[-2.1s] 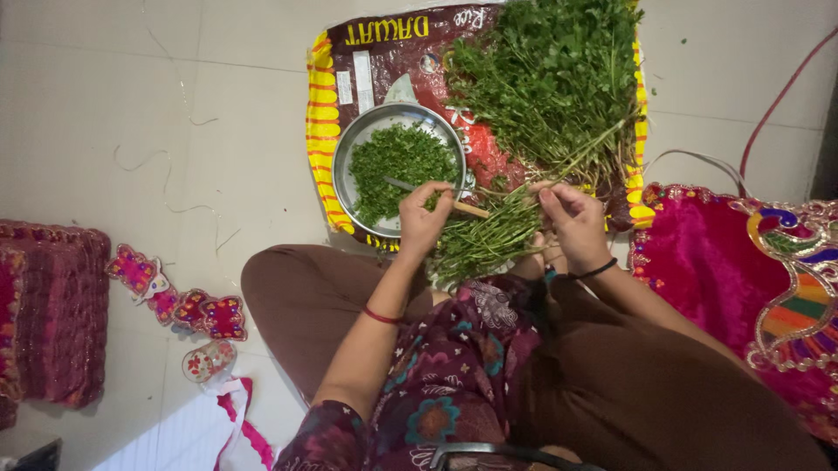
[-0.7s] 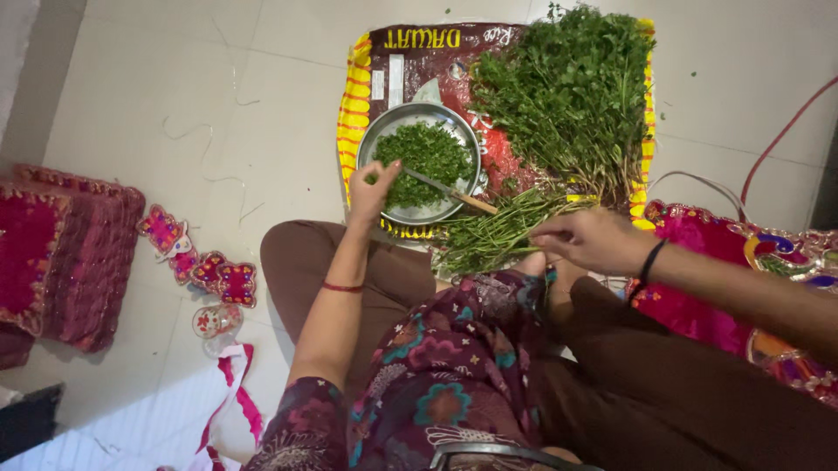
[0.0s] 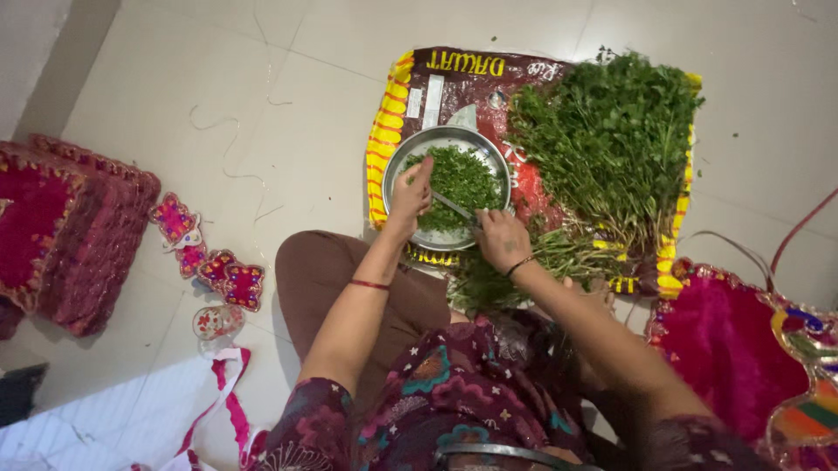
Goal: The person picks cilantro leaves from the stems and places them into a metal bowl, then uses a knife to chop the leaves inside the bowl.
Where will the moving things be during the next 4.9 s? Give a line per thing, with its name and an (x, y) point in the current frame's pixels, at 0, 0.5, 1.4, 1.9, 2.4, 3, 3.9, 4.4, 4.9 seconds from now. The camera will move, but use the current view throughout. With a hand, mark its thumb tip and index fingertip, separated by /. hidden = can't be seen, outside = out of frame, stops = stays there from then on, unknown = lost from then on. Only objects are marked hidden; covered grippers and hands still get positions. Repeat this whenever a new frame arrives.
knife with wooden handle: (463, 213) (468, 213) (464, 189) (476, 171) (488, 171) (470, 176) (467, 183) (472, 179) (482, 181)
handful of cilantro leaves: hidden (416, 184) (453, 195) (459, 208) (459, 204) (454, 207) (453, 211) (450, 206) (450, 203)
left hand: (432, 163)/(432, 179) (400, 153)/(423, 182) (426, 174)/(453, 153) (455, 184)/(467, 190) (455, 189)/(460, 186) (457, 190)/(462, 187) (461, 194)/(468, 190) (453, 188)/(459, 182) (454, 186)/(459, 182)
right hand: (476, 232)/(479, 213) (480, 226)/(488, 217) (454, 210)/(459, 192) (468, 201)/(469, 193) (467, 197)/(480, 180) (469, 198)/(473, 199) (472, 194)/(467, 202) (473, 194)/(485, 205) (481, 189)/(494, 183)

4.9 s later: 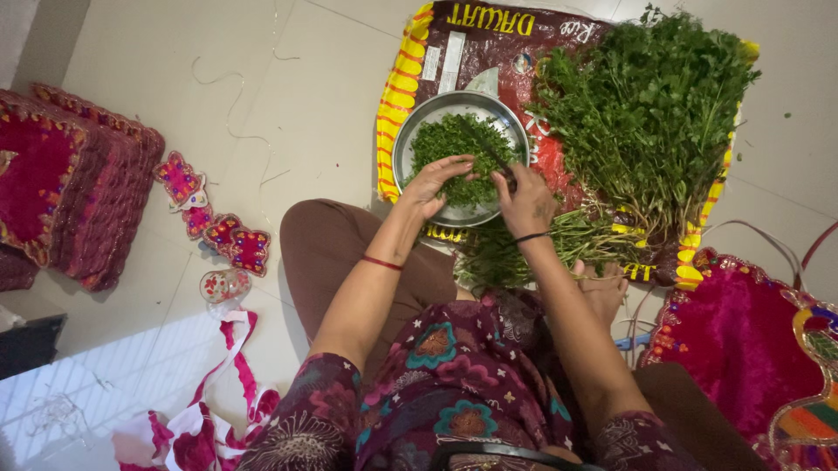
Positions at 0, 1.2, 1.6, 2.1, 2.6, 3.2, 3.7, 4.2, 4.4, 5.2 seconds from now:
knife with wooden handle: (498, 165) (491, 159) (489, 153) (480, 160) (479, 161) (477, 164) (482, 160) (479, 161) stops
left hand: (466, 167)/(472, 162) (456, 158)/(460, 148) (464, 167)/(471, 159) (473, 173)/(479, 167) (472, 179)/(479, 172) (469, 174)/(475, 169) (471, 173)/(476, 167) (471, 179)/(476, 173) (469, 179)/(473, 174) (455, 165)/(461, 157)
right hand: (495, 173)/(510, 167) (497, 169)/(509, 175) (485, 179)/(497, 163) (480, 179)/(493, 189) (483, 182)/(493, 192) (486, 175)/(485, 201) (482, 180)/(493, 194) (483, 182)/(493, 191) (484, 182)/(488, 195) (487, 173)/(494, 183)

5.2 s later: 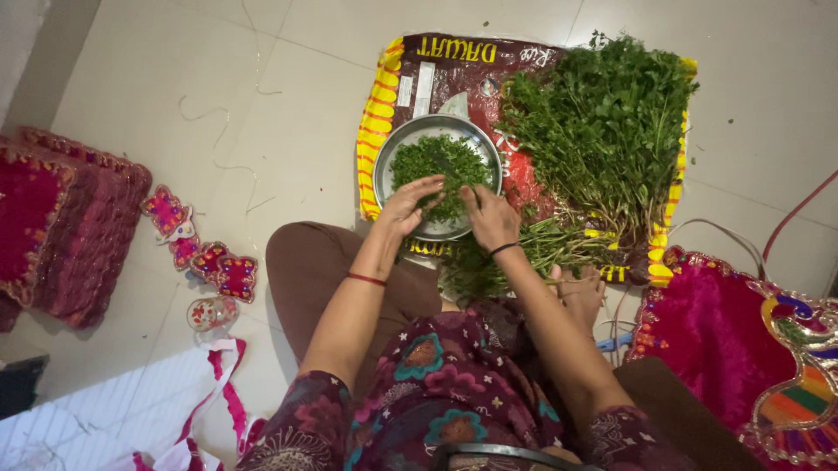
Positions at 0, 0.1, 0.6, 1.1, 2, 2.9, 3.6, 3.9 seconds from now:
handful of cilantro leaves: (431, 200) (426, 197) (412, 187) (434, 198) stops
left hand: (437, 185)/(442, 178) (433, 186)/(438, 178) (420, 172)/(422, 165) (441, 181)/(446, 173) (447, 192)/(455, 185) (440, 184)/(444, 174) (441, 186)/(446, 177) (445, 188)/(450, 179)
right hand: (465, 190)/(474, 200) (476, 182)/(478, 195) (470, 188)/(491, 200) (457, 199)/(470, 195) (460, 196)/(470, 204) (465, 195)/(471, 206) (457, 194)/(470, 192) (456, 192)/(465, 195)

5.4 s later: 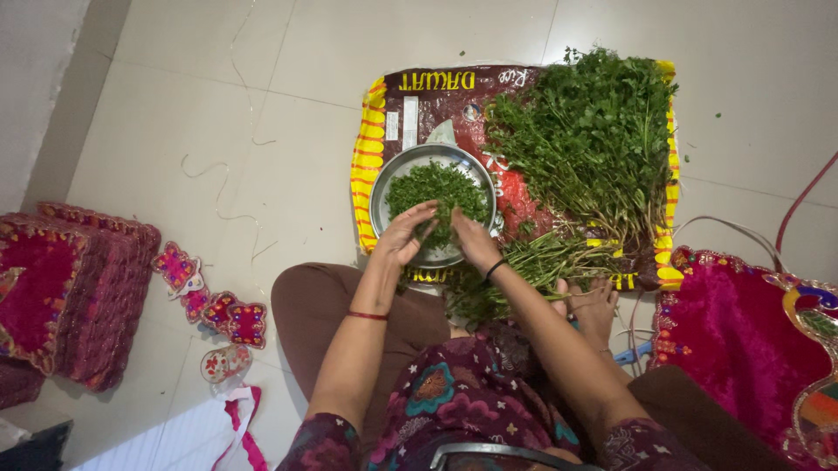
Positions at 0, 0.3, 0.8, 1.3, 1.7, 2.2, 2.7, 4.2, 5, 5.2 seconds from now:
right hand: (458, 209)/(451, 235) (444, 220)/(462, 235) stops

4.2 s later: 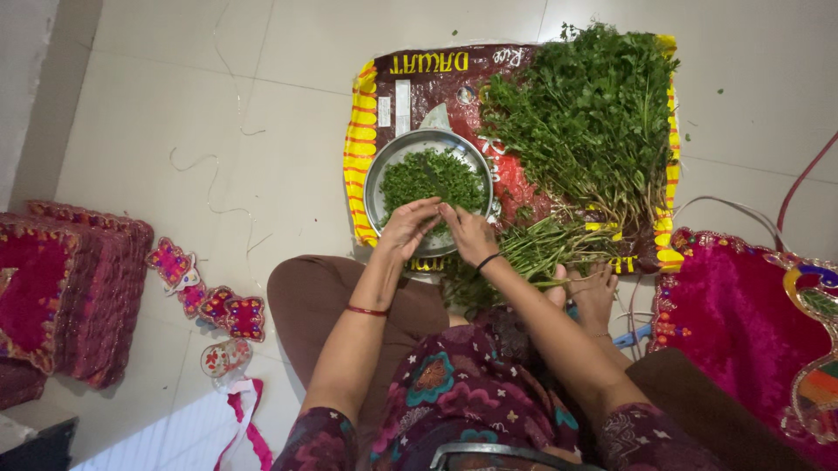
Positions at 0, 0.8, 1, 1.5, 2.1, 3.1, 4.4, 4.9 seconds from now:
right hand: (445, 207)/(450, 219) (445, 209)/(458, 229) (446, 209)/(457, 227) (448, 208)/(451, 222) (446, 209)/(456, 224) (447, 209)/(451, 228) (464, 197)/(463, 226) (451, 210)/(453, 223)

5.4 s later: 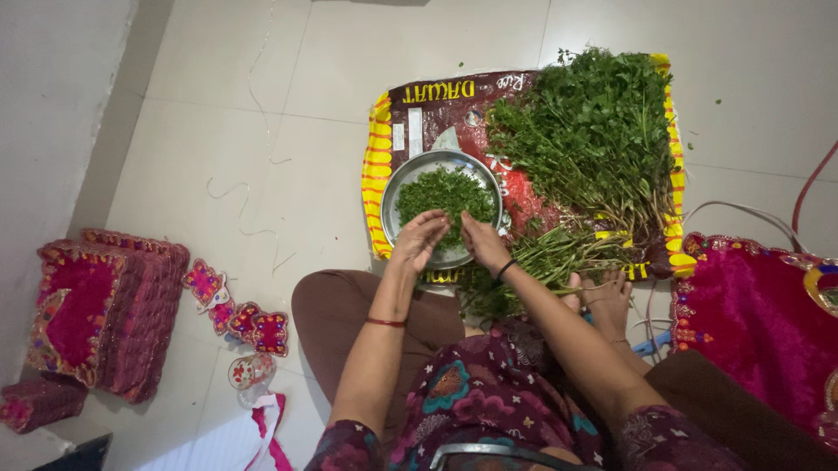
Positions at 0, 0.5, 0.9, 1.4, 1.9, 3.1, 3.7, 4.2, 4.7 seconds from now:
knife with wooden handle: (460, 213) (449, 216) (459, 213) (450, 215) (456, 213) (443, 214) (472, 208) (466, 214) (475, 205)
left hand: (441, 220)/(442, 214) (442, 221)/(444, 215) (437, 219)/(439, 211) (440, 219)/(442, 213) (437, 218)/(437, 211) (439, 220)/(436, 212) (429, 212)/(422, 211) (458, 228)/(456, 216) (417, 217)/(417, 212)
right hand: (467, 212)/(467, 239) (457, 223)/(458, 240) (464, 211)/(465, 236) (454, 222)/(461, 234) (462, 214)/(460, 232) (451, 219)/(453, 233) (481, 231)/(475, 209) (480, 228)/(469, 211) (484, 211)/(480, 202)

